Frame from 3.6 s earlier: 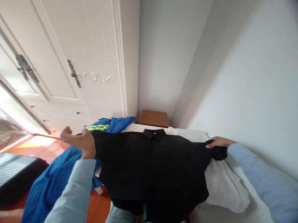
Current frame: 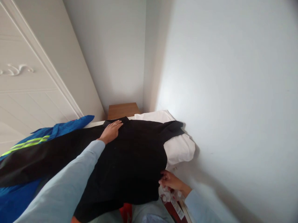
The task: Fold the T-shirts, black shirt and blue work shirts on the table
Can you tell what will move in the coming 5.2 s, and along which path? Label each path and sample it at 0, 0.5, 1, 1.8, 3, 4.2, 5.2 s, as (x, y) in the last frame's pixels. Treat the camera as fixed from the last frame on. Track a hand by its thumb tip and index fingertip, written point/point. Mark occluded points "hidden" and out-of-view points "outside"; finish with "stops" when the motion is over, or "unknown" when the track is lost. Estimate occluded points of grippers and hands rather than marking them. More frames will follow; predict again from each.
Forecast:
left hand: (116, 129)/(122, 124) (127, 137)/(125, 131) stops
right hand: (159, 185)/(157, 177) (162, 179)/(159, 174) (171, 198)/(175, 199) (175, 117)/(176, 119) (168, 112)/(173, 113) (185, 135)/(184, 127) (177, 130)/(181, 122)

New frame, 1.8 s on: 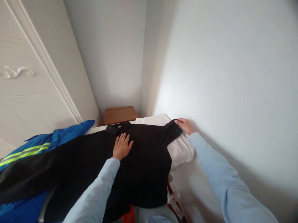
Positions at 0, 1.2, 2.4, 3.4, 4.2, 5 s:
right hand: (175, 121)/(176, 123) (170, 117)/(174, 118) (185, 138)/(183, 130) (177, 133)/(180, 126) (189, 154)/(190, 152) (175, 123)/(178, 126)

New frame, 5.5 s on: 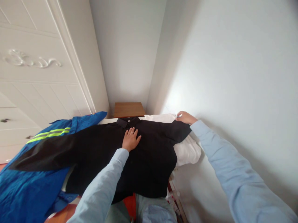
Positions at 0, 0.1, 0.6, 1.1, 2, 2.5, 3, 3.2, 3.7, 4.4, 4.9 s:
black button-up shirt: (130, 157) (130, 158) (130, 158) (132, 160) (134, 159) (131, 165) (133, 163) (134, 161) (131, 162) (130, 161) (130, 164)
left hand: (140, 136)/(137, 130) (140, 136)/(137, 130) (141, 134)/(138, 130) (141, 136)/(138, 131) (33, 148)/(23, 155) (87, 139)/(87, 140) (83, 169)/(84, 162) (77, 177)/(74, 165) (74, 169)/(80, 162) (107, 160)/(103, 150) (111, 162)/(111, 151)
right hand: (173, 121)/(176, 118) (163, 120)/(163, 117) (158, 138)/(156, 130) (152, 137)/(151, 128) (146, 144)/(145, 136) (147, 143)/(145, 136) (146, 141)/(144, 134) (129, 139)/(126, 133) (120, 139)/(119, 137) (95, 142)/(95, 134) (96, 139)/(97, 129)

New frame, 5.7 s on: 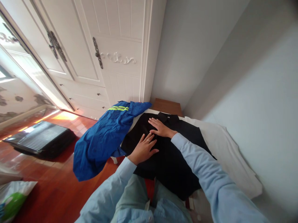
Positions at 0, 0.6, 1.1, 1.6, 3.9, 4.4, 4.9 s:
black button-up shirt: (164, 152) (163, 150) (166, 148) (165, 148) (188, 162) (173, 136) (171, 136)
left hand: (158, 151)/(157, 142) (158, 141)/(158, 141) (132, 155)/(132, 155) (131, 164)/(127, 159) (126, 117)/(129, 116) (151, 117)/(148, 113) (151, 122)/(147, 117)
right hand: (150, 131)/(148, 121) (159, 150)/(156, 139) (186, 186)/(183, 192) (201, 194)/(203, 191) (256, 141)/(243, 139) (200, 128)/(201, 127) (190, 133)/(190, 128)

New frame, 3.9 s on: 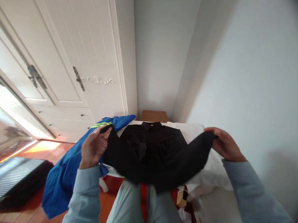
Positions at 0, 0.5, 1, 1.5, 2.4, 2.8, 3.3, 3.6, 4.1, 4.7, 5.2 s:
black button-up shirt: (153, 158) (155, 142) (152, 143) stops
left hand: (100, 130)/(104, 128) (134, 128)/(132, 124) (135, 133)/(132, 129) (151, 132)/(150, 126) (145, 134)/(145, 128) (148, 154)/(150, 143) (130, 153)/(128, 145) (122, 165)/(123, 162) (152, 154)/(154, 157) (149, 156)/(150, 157) (117, 153)/(114, 154)
right hand: (210, 130)/(204, 130) (181, 130)/(182, 129) (174, 137)/(173, 132) (152, 133)/(152, 127) (171, 133)/(174, 128) (173, 146)/(174, 140) (194, 147)/(191, 145) (198, 152)/(192, 150) (162, 170)/(158, 170) (198, 150)/(192, 150) (184, 130)/(183, 135)

